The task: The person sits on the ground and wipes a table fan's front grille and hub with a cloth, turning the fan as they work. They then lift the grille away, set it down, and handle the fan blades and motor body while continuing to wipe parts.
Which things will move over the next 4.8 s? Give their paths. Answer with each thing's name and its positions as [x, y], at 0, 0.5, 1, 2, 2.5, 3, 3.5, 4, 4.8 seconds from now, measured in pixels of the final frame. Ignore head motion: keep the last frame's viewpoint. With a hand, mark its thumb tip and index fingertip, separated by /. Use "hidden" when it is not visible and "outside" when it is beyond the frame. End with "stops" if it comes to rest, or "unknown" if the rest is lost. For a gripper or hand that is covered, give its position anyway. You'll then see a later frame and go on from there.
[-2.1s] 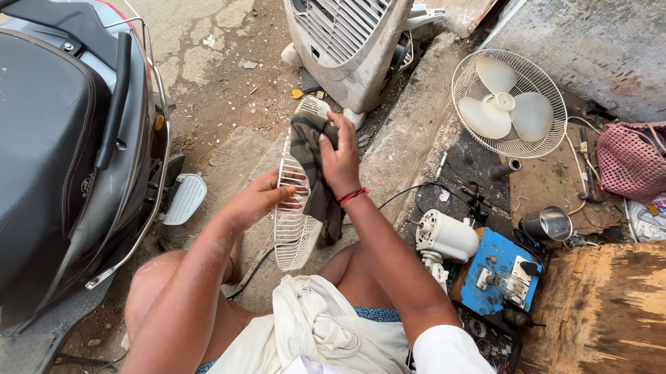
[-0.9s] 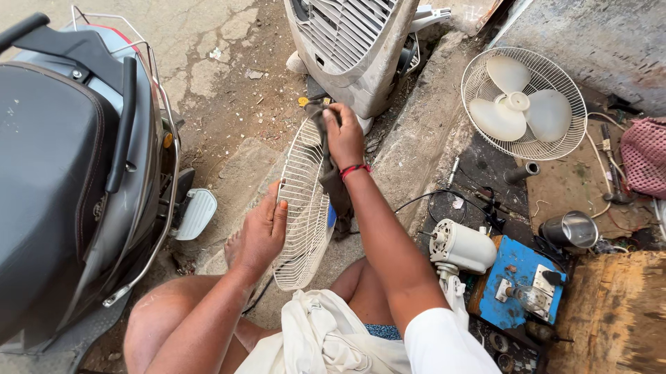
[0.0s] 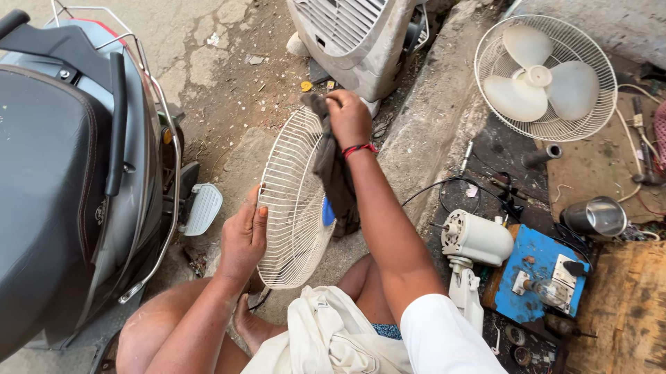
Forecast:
white fan grille with blue hub: [298, 195] [293, 193] [290, 176] [263, 191] [273, 191] [276, 194] [259, 192] [261, 193] [268, 193]
dark striped cloth: [331, 164] [326, 155] [300, 224] [330, 217] [297, 170] [317, 140] [339, 181] [316, 201] [312, 204]
left hand: [265, 207]/[260, 183] [257, 196]/[252, 175] [250, 167]/[255, 156] [194, 201]/[203, 203] [209, 205]/[217, 207] [217, 217]/[219, 226] [191, 215]/[200, 226] [197, 206]/[205, 213] [211, 206]/[213, 225]
right hand: [328, 99]/[330, 95] [324, 144]/[332, 126] [276, 242]/[283, 220] [340, 174]/[341, 176] [244, 175]/[244, 160] [307, 102]/[304, 95] [341, 162]/[338, 152] [294, 199]/[298, 188] [289, 189]/[298, 182]

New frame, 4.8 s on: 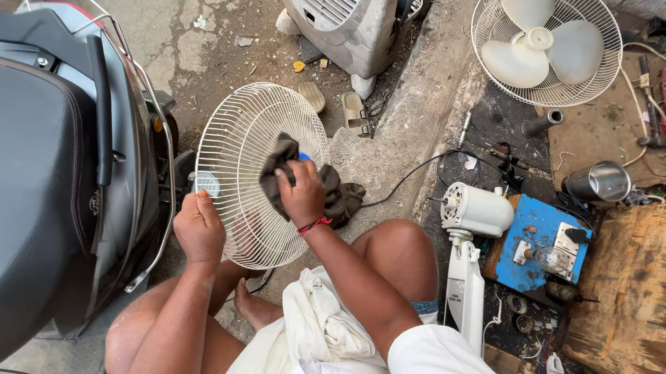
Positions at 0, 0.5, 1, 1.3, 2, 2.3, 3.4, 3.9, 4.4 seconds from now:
white fan grille with blue hub: [262, 176] [267, 174] [259, 176] [258, 174] [271, 178] [267, 180] [281, 181] [285, 179] [289, 182]
dark striped cloth: [308, 185] [303, 177] [318, 216] [323, 210] [302, 182] [319, 175] [319, 132] [320, 139] [321, 150]
left hand: [204, 191]/[209, 210] [215, 189]/[217, 208] [197, 186]/[209, 195] [195, 188]/[206, 198] [213, 184]/[219, 198] [218, 186]/[222, 203] [250, 189]/[247, 203] [254, 196]/[252, 208] [259, 204]/[255, 214]
right hand: [283, 171]/[293, 163] [295, 163]/[301, 154] [300, 210]/[304, 201] [316, 192]/[318, 192] [266, 179]/[267, 167] [309, 146]/[315, 133] [309, 86]/[313, 74] [307, 97]/[307, 84] [318, 116]/[318, 102]

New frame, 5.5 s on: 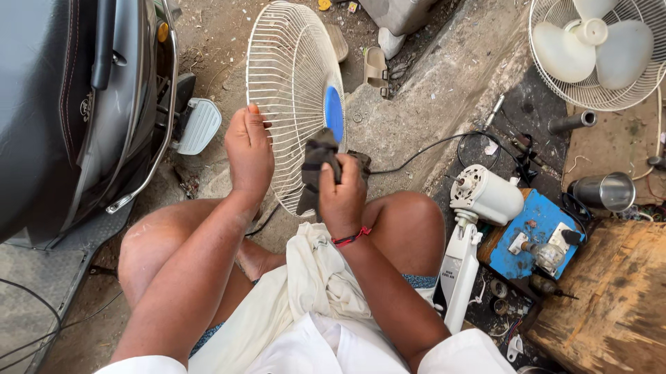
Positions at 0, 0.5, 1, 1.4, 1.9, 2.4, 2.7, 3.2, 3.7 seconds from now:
white fan grille with blue hub: [297, 108] [271, 110] [248, 118] [256, 119] [247, 117] [223, 97] [225, 83] [255, 81] [357, 113]
dark striped cloth: [325, 171] [326, 187] [339, 178] [341, 165] [394, 141] [429, 81] [449, 74] [387, 140] [436, 97]
left hand: [251, 109]/[263, 129] [215, 93]/[232, 113] [171, 96]/[192, 114] [181, 97]/[200, 115] [192, 87]/[214, 108] [182, 85]/[204, 109] [196, 81]/[215, 106] [229, 95]/[245, 112] [357, 224]/[348, 217]
right hand: [324, 168]/[333, 160] [307, 229]/[301, 226] [333, 192]/[336, 192] [339, 134]/[337, 127] [436, 109]/[442, 96] [484, 19]/[493, 4] outside [405, 113]/[408, 107] [441, 185]/[418, 153]

